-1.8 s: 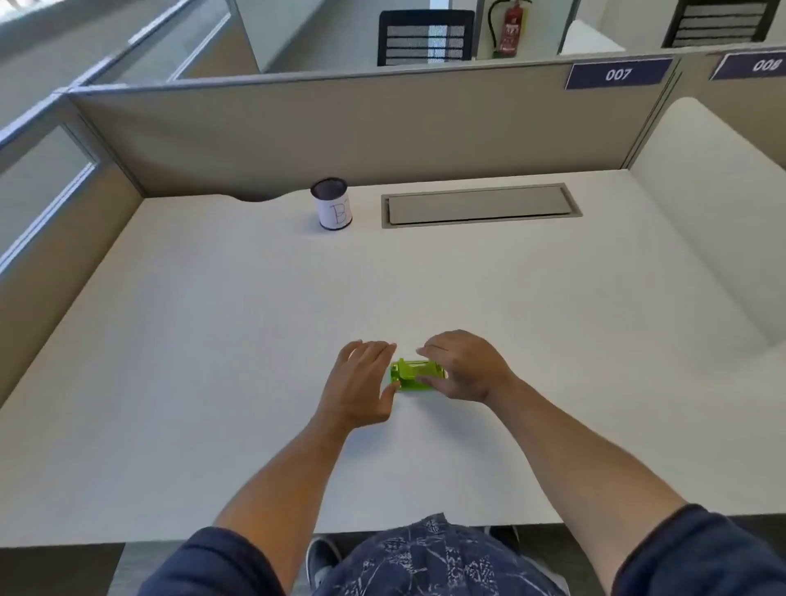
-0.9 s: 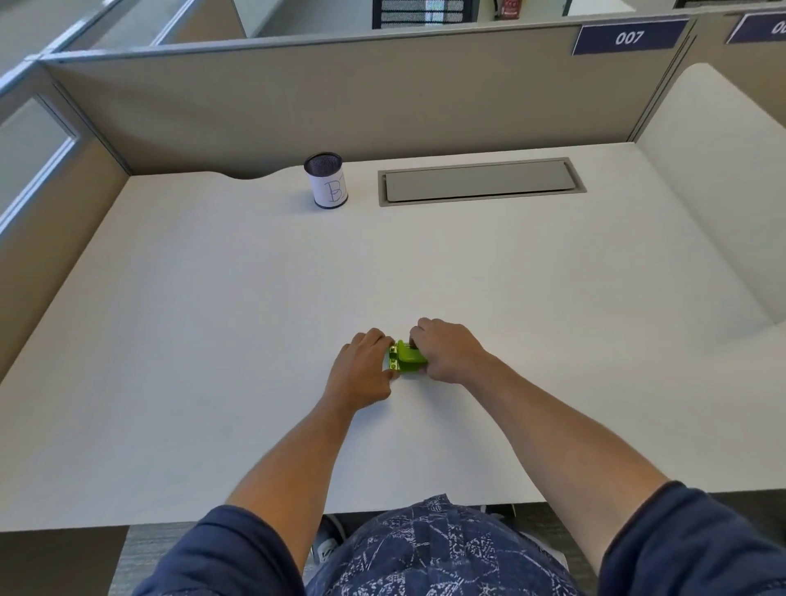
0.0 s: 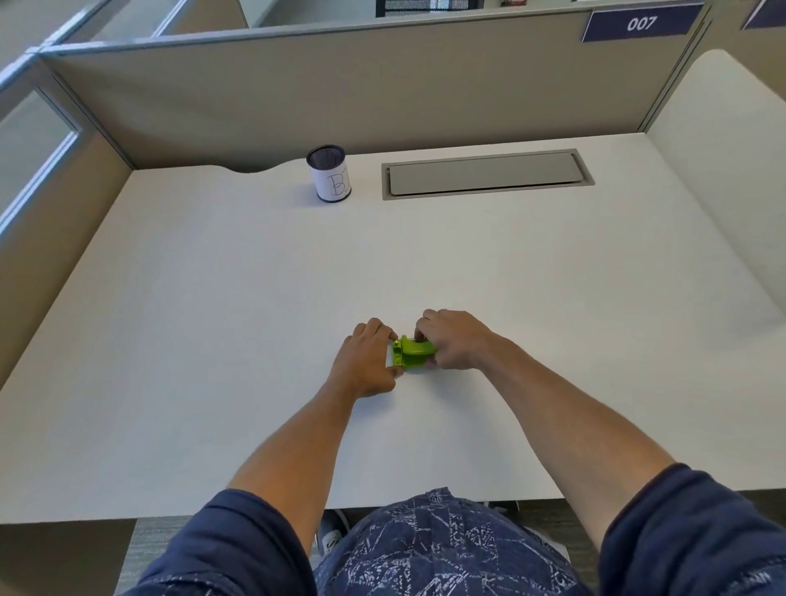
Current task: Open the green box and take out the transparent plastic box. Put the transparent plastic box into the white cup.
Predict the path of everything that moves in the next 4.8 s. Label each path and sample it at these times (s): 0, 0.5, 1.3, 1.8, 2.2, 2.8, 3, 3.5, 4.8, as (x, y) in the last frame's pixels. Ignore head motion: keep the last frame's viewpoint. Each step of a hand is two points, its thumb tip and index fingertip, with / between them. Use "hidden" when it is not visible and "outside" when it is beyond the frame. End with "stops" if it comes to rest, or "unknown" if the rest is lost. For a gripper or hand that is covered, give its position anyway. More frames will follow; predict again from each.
green plastic box (hole punch): (416, 351) (418, 343) (456, 315) (500, 336) stops
transparent plastic box: hidden hidden (419, 353) (419, 352) (419, 352) (421, 353) (421, 355) (415, 339) (344, 147)
left hand: (402, 370)/(393, 337) (402, 368)/(391, 338) (402, 369)/(393, 337) (401, 368)/(394, 339) (402, 368)/(395, 339) (403, 370)/(398, 342) (404, 372)/(396, 348) (394, 351)/(387, 326) (331, 180)/(294, 154)
right hand: (425, 359)/(421, 338) (429, 356)/(423, 333) (450, 323)/(468, 315) (500, 355)/(517, 347) (501, 357)/(514, 348) (437, 354)/(442, 319) (434, 370)/(436, 341) (429, 351)/(429, 322) (360, 155)/(365, 148)

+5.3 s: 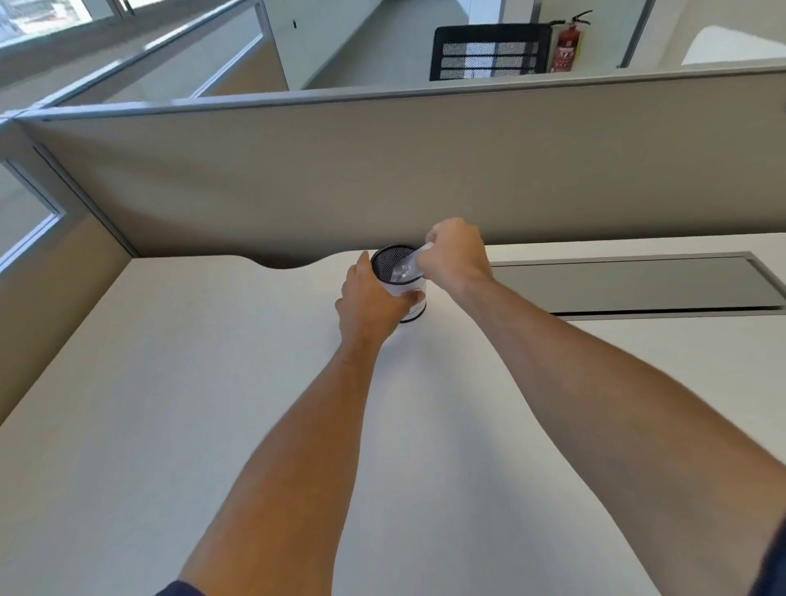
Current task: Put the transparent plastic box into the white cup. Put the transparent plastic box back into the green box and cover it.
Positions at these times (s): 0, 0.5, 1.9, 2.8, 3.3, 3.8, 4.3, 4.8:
transparent plastic box: (411, 264) (397, 267) hidden (516, 384) (582, 561) outside outside outside
left hand: (422, 290)/(377, 258) (423, 285)/(390, 263) (414, 284)/(393, 267) (485, 407)/(425, 309) (563, 590)/(529, 508) outside outside outside
right hand: (436, 268)/(435, 264) (414, 257)/(410, 265) (410, 265)/(413, 276) (555, 380)/(555, 350) (632, 557)/(621, 520) outside outside outside

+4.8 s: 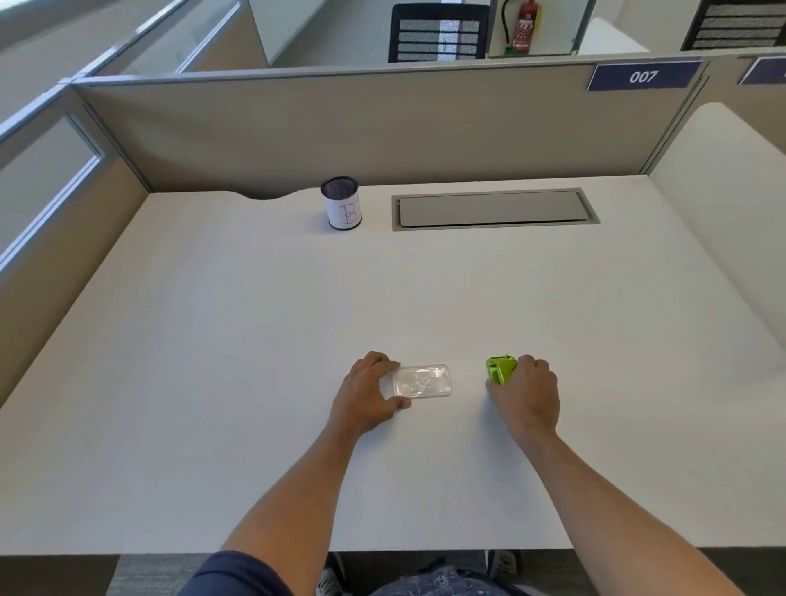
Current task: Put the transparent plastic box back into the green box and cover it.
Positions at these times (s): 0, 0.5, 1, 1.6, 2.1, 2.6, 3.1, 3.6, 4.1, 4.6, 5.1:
green plastic box (hole punch): (504, 372) (436, 369) (418, 381) (414, 379) (415, 378) (415, 379) (417, 380) (418, 378) (420, 371) (426, 354) (422, 369)
transparent plastic box: (420, 382) (411, 384) (396, 386) hidden hidden hidden hidden hidden hidden (411, 381) hidden
right hand: (492, 381)/(521, 373) (435, 391)/(433, 349) (422, 394)/(409, 365) (421, 394)/(405, 368) (421, 393)/(411, 370) (424, 388)/(414, 369) (427, 387)/(414, 367) (422, 386)/(417, 364) (424, 381)/(416, 359) (423, 366)/(423, 340) (426, 378)/(417, 354)

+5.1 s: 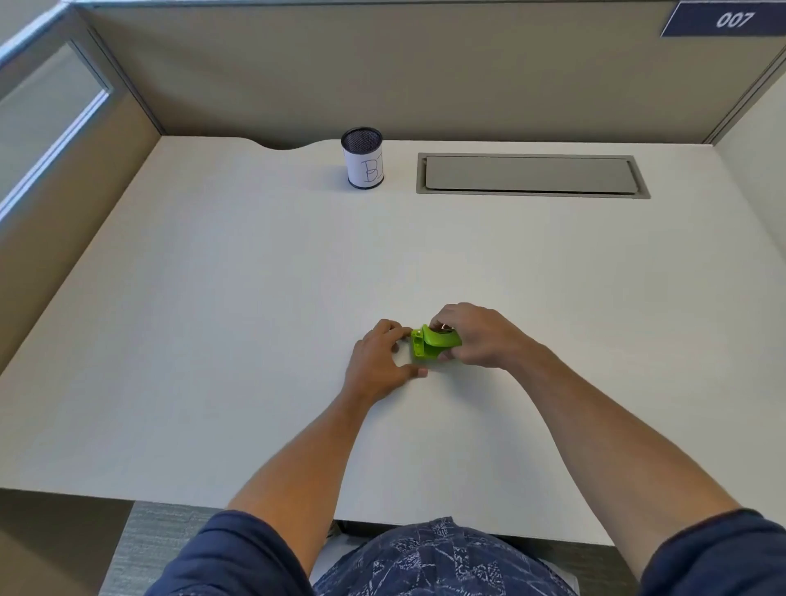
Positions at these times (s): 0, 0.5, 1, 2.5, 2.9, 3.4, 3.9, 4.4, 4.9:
green plastic box (hole punch): (436, 343) (433, 348) (431, 348) (435, 352) (441, 349) (447, 348) (451, 349) (440, 330) (439, 323)
left hand: (428, 373)/(413, 335) (427, 375)/(413, 341) (426, 373)/(415, 339) (419, 356)/(417, 337) (415, 355)/(418, 348) (408, 353)/(422, 343) (419, 344)/(422, 338) (411, 326)/(416, 322) (427, 324)/(426, 313)
right hand: (441, 356)/(433, 330) (439, 360)/(431, 337) (445, 355)/(445, 348) (429, 370)/(433, 337) (442, 375)/(436, 333) (480, 338)/(471, 339) (485, 348)/(472, 346) (467, 325)/(452, 316) (434, 333)/(440, 313)

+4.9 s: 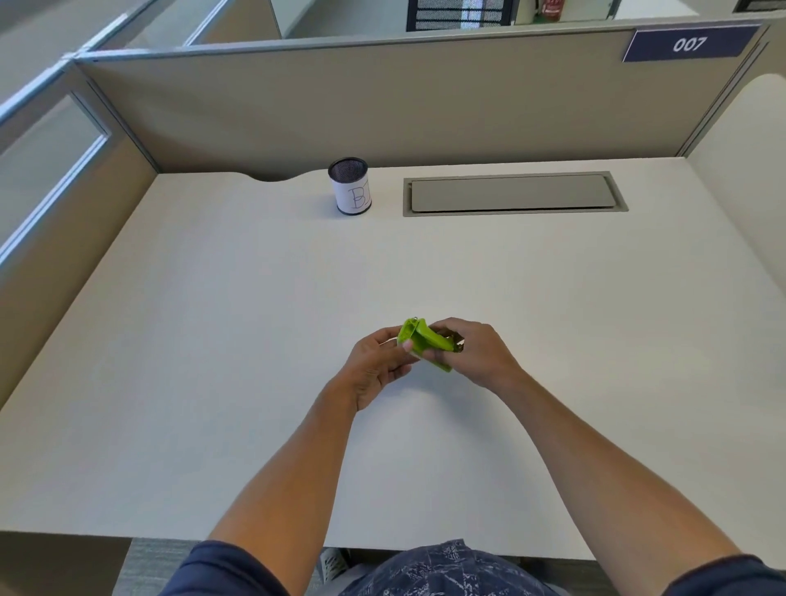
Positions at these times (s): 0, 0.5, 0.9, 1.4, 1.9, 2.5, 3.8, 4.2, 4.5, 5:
transparent plastic box: hidden hidden (416, 358) (417, 355) (417, 353) (404, 337) hidden hidden hidden hidden
left hand: (415, 344)/(415, 333) (414, 352)/(415, 332) (411, 350)/(413, 337) (413, 345)/(420, 343) (417, 342)/(424, 340) (408, 339)/(410, 326) (408, 331)/(417, 318) (399, 338)/(415, 332) stops
right hand: (422, 353)/(427, 333) (420, 355)/(428, 342) (423, 353)/(428, 353) (419, 343)/(424, 349) (422, 333)/(424, 339) (417, 336)/(417, 319) (428, 333)/(421, 307) (429, 350)/(429, 321) (453, 344)/(430, 319) (464, 342)/(439, 317)

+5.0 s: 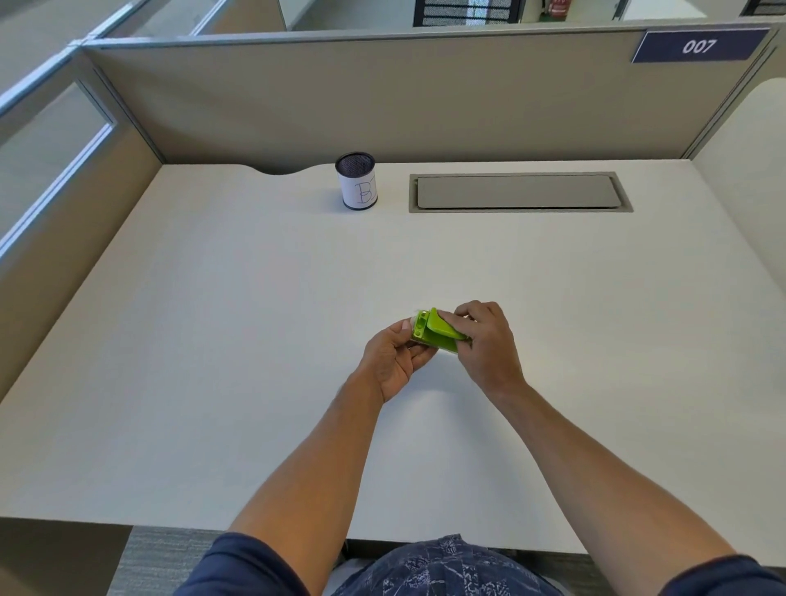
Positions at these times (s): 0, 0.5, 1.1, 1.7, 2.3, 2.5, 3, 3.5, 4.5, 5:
green plastic box (hole punch): (440, 331) (440, 328) (444, 330) (450, 337) (450, 336) (449, 335) (448, 328) (427, 345) stops
left hand: (409, 331)/(425, 322) (409, 325)/(427, 316) (419, 334)/(438, 320) (440, 345)/(438, 320) (441, 338)/(439, 317) (440, 334)/(439, 318) (439, 326)/(441, 315) (412, 356)/(421, 331) (406, 366)/(413, 348) (418, 364)/(415, 356)
right hand: (470, 338)/(445, 312) (468, 331)/(446, 311) (478, 341)/(456, 315) (459, 341)/(444, 323) (451, 331)/(440, 319) (448, 329)/(439, 322) (452, 325)/(454, 333) (460, 341)/(451, 341) (450, 362)/(443, 354) (450, 362)/(446, 356)

